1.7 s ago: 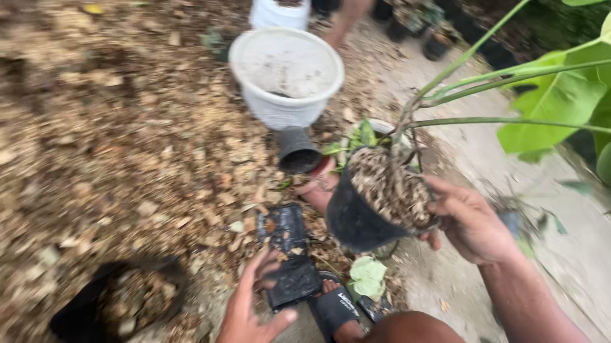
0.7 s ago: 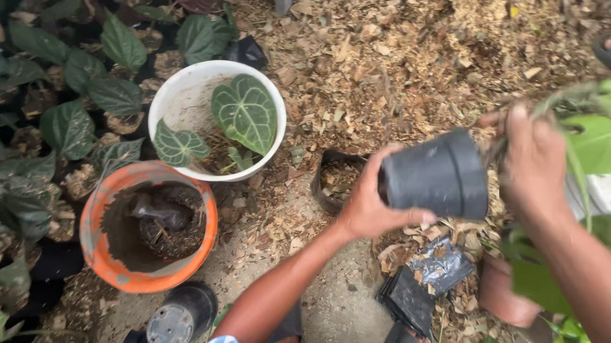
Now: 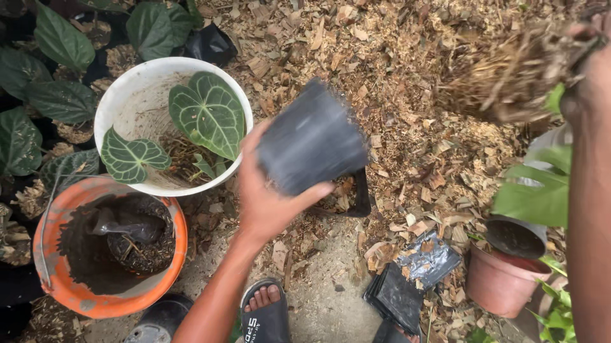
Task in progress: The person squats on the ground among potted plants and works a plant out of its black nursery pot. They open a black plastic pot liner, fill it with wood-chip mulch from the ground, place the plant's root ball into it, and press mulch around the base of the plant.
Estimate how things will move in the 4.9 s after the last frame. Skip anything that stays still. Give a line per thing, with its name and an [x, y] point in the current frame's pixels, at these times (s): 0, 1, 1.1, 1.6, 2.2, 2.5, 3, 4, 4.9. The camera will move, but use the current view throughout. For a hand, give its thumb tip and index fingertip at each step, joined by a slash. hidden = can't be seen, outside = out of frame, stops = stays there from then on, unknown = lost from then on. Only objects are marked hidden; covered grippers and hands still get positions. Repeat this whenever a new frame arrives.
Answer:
monstera plant with root ball: [563, 76] [468, 124] [428, 127] [425, 109] [583, 117] [566, 125] [587, 138] [521, 133] [538, 129]
black plastic nursery pot: [310, 141] [230, 294] stops
left hand: [331, 195]/[270, 127] [279, 266]/[265, 240] [301, 240]/[295, 212] [326, 196]/[311, 168] [428, 140]/[400, 130] [414, 130]/[390, 113] [404, 128]/[392, 105] [408, 140]/[432, 145] [423, 146]/[390, 131]
right hand: [602, 21]/[567, 46] [497, 82]/[483, 99] [437, 96]/[437, 120] [421, 82]/[408, 113] [589, 85]/[558, 114] [558, 103]/[547, 137] [593, 106]/[571, 127] [507, 114]/[492, 132] [559, 102]/[539, 128]

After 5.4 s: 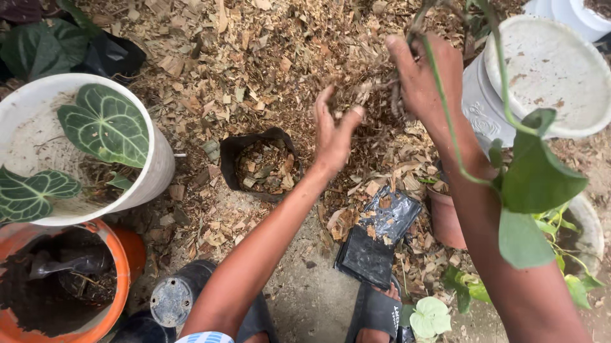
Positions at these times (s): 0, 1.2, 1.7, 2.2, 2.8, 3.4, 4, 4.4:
monstera plant with root ball: [425, 62] [190, 43] [195, 60] [198, 101] [200, 114] [194, 79] [216, 97] [242, 80]
left hand: [362, 110]/[326, 88] [205, 96]/[202, 83] [227, 99]/[218, 90] [251, 126]/[240, 116] [241, 133]/[231, 126] [241, 125]/[230, 120] [258, 122]/[251, 126] [287, 108]/[281, 107]
right hand: [393, 39]/[405, 48] [287, 132]/[301, 86] [277, 111]/[279, 108] [249, 146]/[255, 139] [272, 159]/[269, 147] [281, 127]/[280, 140] [285, 131]/[280, 150] [306, 135]/[305, 138]

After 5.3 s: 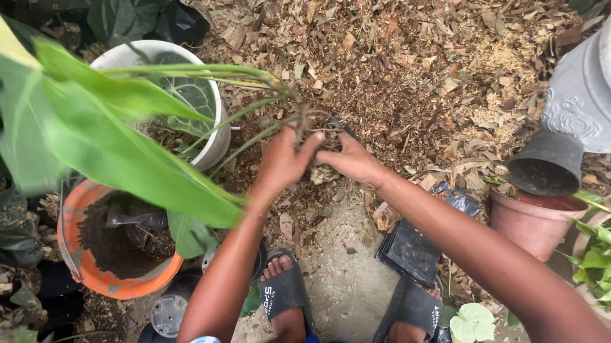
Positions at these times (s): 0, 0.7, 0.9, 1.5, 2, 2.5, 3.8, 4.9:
monstera plant with root ball: [272, 100] [275, 88] [274, 93] [290, 108] [294, 95] [295, 100] [270, 126] [284, 121]
black plastic pot liner bag: [327, 152] [326, 157] [329, 165] [345, 174] [327, 172] [327, 172] [330, 161] hidden
left hand: [313, 138]/[308, 134] [317, 128]/[305, 124] [310, 118]/[308, 109] [323, 149]/[324, 139] [325, 137]/[326, 124] [329, 138]/[331, 123] [304, 157]/[309, 146] [319, 154]/[320, 139]
right hand: [315, 160]/[318, 143] [338, 140]/[333, 135] [331, 162]/[356, 127] [360, 200]/[351, 173] [339, 153]/[333, 146] [336, 156]/[336, 142] [350, 151]/[358, 137] [360, 146]/[372, 149]

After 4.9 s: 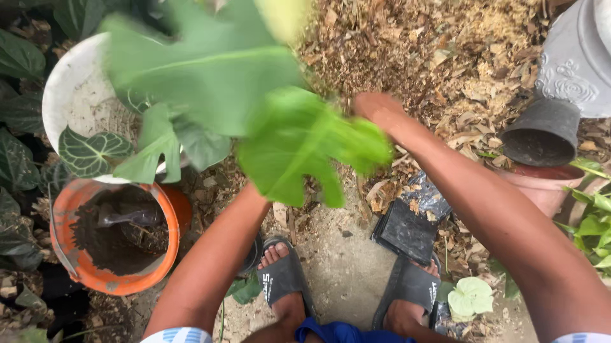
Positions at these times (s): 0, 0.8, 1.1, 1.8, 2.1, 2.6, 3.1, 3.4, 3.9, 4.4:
monstera plant with root ball: [267, 105] [291, 104] [269, 82] [270, 83] [268, 81] [277, 110] [295, 96] [292, 112] [272, 125] [264, 153]
black plastic pot liner bag: hidden hidden [311, 149] [326, 143] [316, 140] hidden hidden hidden hidden [307, 132]
left hand: [306, 137]/[306, 121] [315, 135]/[312, 115] [313, 131]/[308, 112] [308, 148]/[312, 121] [312, 139]/[311, 124] [321, 153]/[322, 138] [292, 173]/[297, 154] [282, 159]/[289, 140] [313, 170]/[303, 153] [321, 153]/[307, 139]
right hand: [348, 125]/[362, 128] [344, 88]/[351, 85] [338, 105]/[342, 76] [321, 122]/[316, 94] [324, 135]/[329, 105] [339, 118]/[338, 106] [336, 114]/[345, 106] [343, 116]/[342, 93] [324, 135]/[326, 111] [351, 116]/[365, 120]

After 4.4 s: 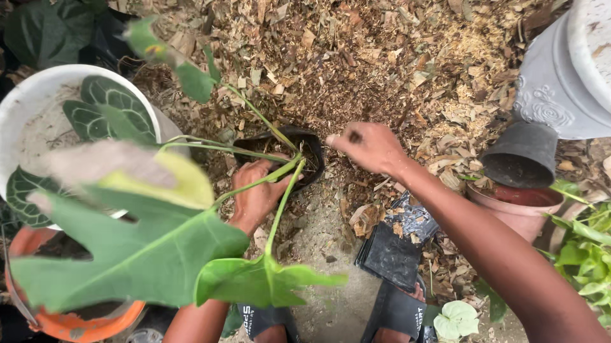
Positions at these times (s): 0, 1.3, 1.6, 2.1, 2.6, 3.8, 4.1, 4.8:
monstera plant with root ball: [239, 181] [220, 197] [219, 193] [238, 189] [240, 181] [220, 176] [213, 181] [219, 172]
handful of wood-chip mulch: hidden hidden hidden hidden [314, 77] [307, 108] [294, 134] [292, 159]
left hand: [300, 178]/[284, 164] [289, 181]/[281, 165] [283, 183]/[274, 169] [291, 183]/[286, 170] [286, 189]/[292, 174] [286, 170]/[280, 159] [281, 175]/[276, 163] [284, 173]/[277, 171]
right hand: [329, 140]/[344, 143] [321, 167]/[304, 135] [310, 177]/[306, 139] [344, 149]/[352, 143] [315, 95]/[334, 30] [318, 118]/[312, 93] [297, 137]/[300, 108] [302, 155]/[315, 155]

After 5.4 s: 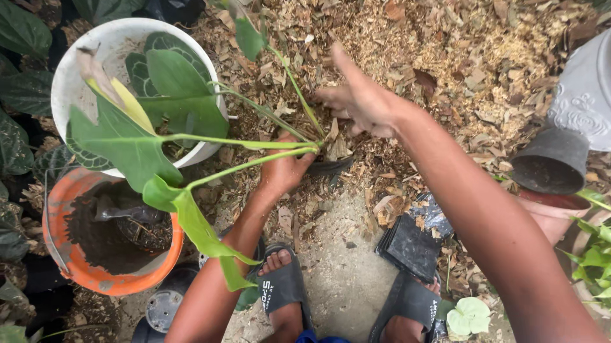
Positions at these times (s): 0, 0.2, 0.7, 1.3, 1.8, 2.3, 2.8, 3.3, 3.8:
monstera plant with root ball: [248, 138] [244, 134] [235, 154] [225, 189] [227, 184] [245, 109] [256, 72] [258, 73] [262, 83]
handful of wood-chip mulch: hidden hidden hidden hidden [384, 141] [416, 126] [350, 117] [329, 142] [329, 142]
left hand: [313, 153]/[310, 145] [314, 152]/[312, 142] [305, 160]/[305, 150] [298, 183]/[305, 170] [307, 177]/[307, 161] [315, 150]/[313, 136] [309, 137]/[307, 122] [305, 138]/[312, 119] [312, 140]/[312, 120]
right hand: [338, 58]/[323, 91] [327, 71]/[321, 92] [355, 84]/[325, 101] [348, 119]/[365, 74] [385, 169]/[371, 117] [403, 136]/[410, 114] [345, 120]/[361, 91] [325, 189]/[331, 145] [330, 200]/[343, 179]

